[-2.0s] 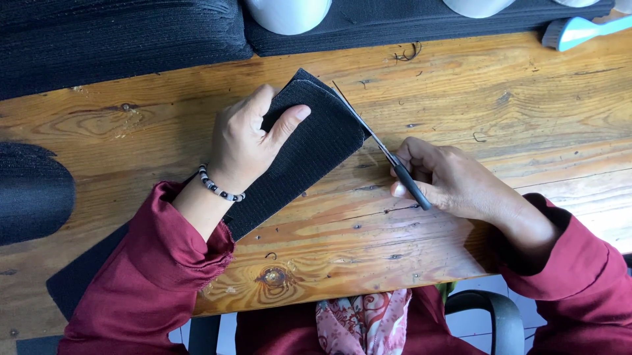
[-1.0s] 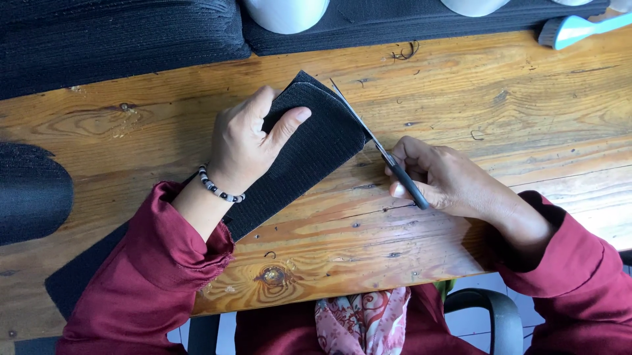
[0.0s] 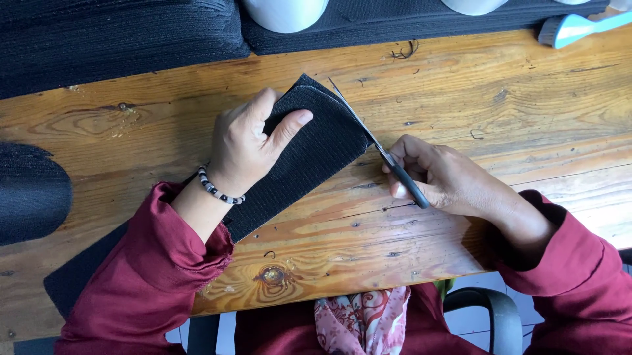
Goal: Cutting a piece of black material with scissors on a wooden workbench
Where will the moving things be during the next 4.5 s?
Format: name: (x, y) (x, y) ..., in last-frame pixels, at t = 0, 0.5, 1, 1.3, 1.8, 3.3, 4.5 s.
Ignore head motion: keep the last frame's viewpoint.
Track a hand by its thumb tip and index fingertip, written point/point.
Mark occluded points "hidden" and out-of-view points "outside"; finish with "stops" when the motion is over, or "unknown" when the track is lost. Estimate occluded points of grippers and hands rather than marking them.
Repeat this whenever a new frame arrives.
left hand: (303, 113)/(282, 117) (302, 113)/(281, 115) (301, 113)/(278, 115) (309, 116)/(285, 119) (305, 118)/(281, 118) (318, 128)/(293, 124) (319, 129)/(294, 122)

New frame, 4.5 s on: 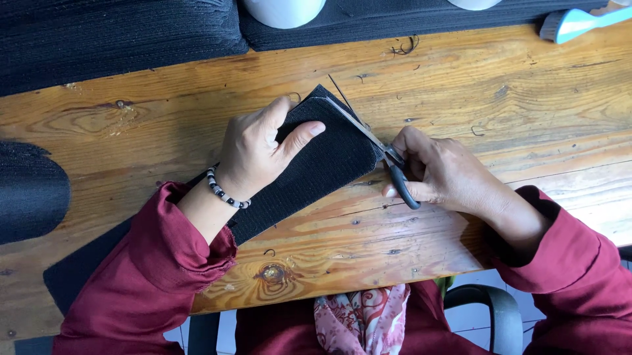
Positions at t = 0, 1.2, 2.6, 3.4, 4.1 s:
left hand: (319, 126)/(293, 119) (322, 128)/(298, 120) (324, 129)/(302, 126) (324, 133)/(303, 128) (331, 139)/(308, 134)

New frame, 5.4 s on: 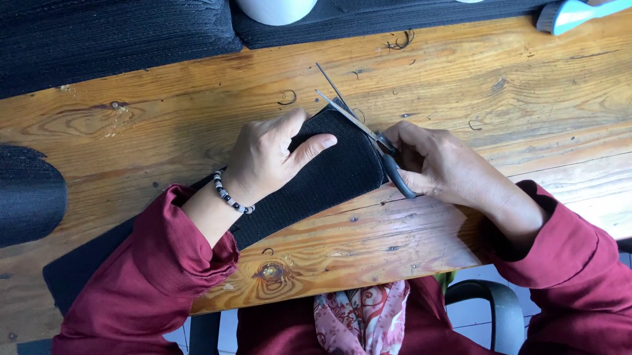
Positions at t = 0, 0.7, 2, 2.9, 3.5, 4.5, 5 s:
black-handled scissors: (377, 139) (375, 138) (382, 142) (379, 140) (378, 145) (391, 132) (380, 140)
left hand: (328, 139)/(307, 133) (333, 141)/(311, 132) (333, 144)/(306, 134) (331, 139)/(312, 132) (330, 139)/(313, 137) (333, 142)/(301, 144) (330, 143)/(316, 128)
right hand: (381, 178)/(385, 150) (383, 164)/(392, 150) (386, 187)/(397, 154) (382, 185)/(396, 154) (379, 191)/(391, 164) (396, 176)/(389, 147) (390, 182)/(397, 146)

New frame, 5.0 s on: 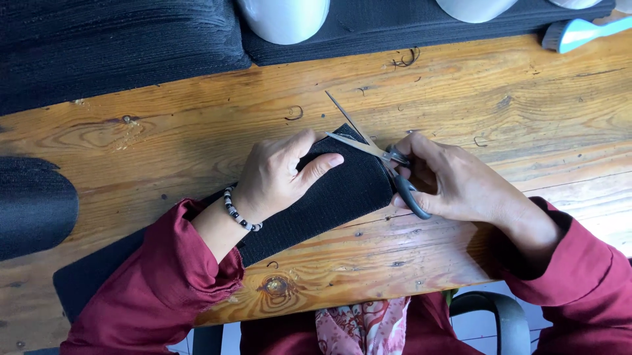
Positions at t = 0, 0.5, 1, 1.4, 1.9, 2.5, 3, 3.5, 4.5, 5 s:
black-handled scissors: (386, 156) (385, 153) (390, 160) (389, 159) (400, 142) (398, 131) (378, 132) (375, 132) (379, 126) (381, 126)
long strip of layered black material: (292, 220) (292, 219) (290, 220) (292, 218) (290, 218) (280, 206) (280, 206) (272, 202) (276, 203) (276, 207)
left hand: (337, 160)/(322, 145) (335, 159)/(304, 160) (334, 157)/(312, 155) (334, 157)/(314, 154) (330, 154)/(313, 153) (317, 129)/(295, 134) (324, 134)/(301, 131) (315, 119)/(293, 142) (312, 128)/(335, 123) (333, 160)/(340, 120)
right hand: (395, 199)/(402, 162) (395, 189)/(395, 164) (416, 191)/(389, 154) (397, 203)/(401, 175) (396, 178)/(404, 163) (388, 170)/(392, 154) (367, 163)/(376, 154) (367, 165)/(375, 156) (367, 164)/(374, 153) (368, 163)/(383, 153)

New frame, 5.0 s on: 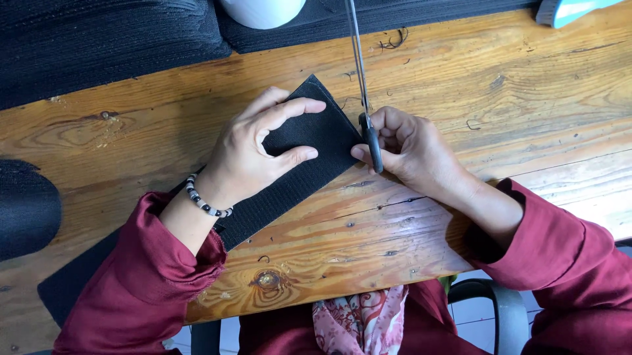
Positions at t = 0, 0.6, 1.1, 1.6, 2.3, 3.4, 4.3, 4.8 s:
black-handled scissors: (366, 113) (376, 113) (361, 98) (360, 97) (358, 96) (359, 97) (349, 94) (344, 97)
long strip of layered black material: (261, 202) (254, 196) (253, 188) (253, 187) (249, 189) (250, 193) (239, 186) (242, 184)
left hand: (317, 151)/(322, 108) (307, 140)/(308, 98) (297, 120)/(306, 92) (288, 112)/(306, 92) (283, 106)/(300, 120) (300, 140)/(312, 120) (289, 133)/(298, 105) (271, 111)/(272, 84)
right hand: (355, 153)/(370, 142) (375, 151)/(371, 138) (349, 142)/(354, 123) (345, 138)/(354, 134) (342, 135)/(361, 131) (344, 135)/(359, 132) (336, 135)/(349, 131) (332, 130)/(346, 129)

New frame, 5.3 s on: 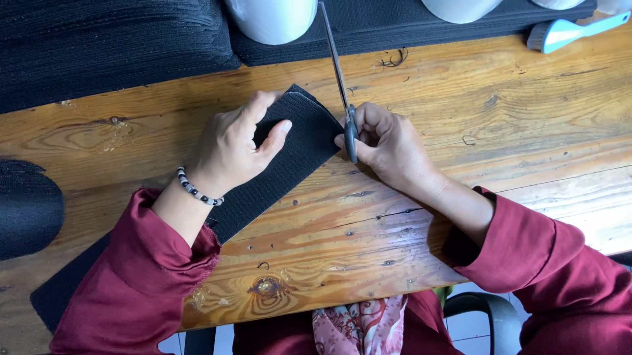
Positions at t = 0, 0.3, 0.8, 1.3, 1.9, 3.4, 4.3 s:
black-handled scissors: (348, 110) (348, 109) (351, 107) (348, 109) (355, 107) (355, 104) (365, 149)
long strip of layered black material: (249, 195) (249, 195) (250, 195) (250, 201) (251, 201) (252, 192) (239, 177)
left hand: (284, 124)/(280, 102) (275, 113)/(281, 98) (286, 118)/(301, 113) (305, 169)/(300, 113) (306, 168)/(302, 114) (285, 125)/(278, 98) (271, 109)/(262, 83)
right hand: (336, 139)/(348, 140) (335, 138)/(348, 139) (336, 139)/(349, 139) (338, 140)/(351, 141) (342, 139)/(345, 137) (342, 137)/(348, 133) (360, 175)/(375, 184)

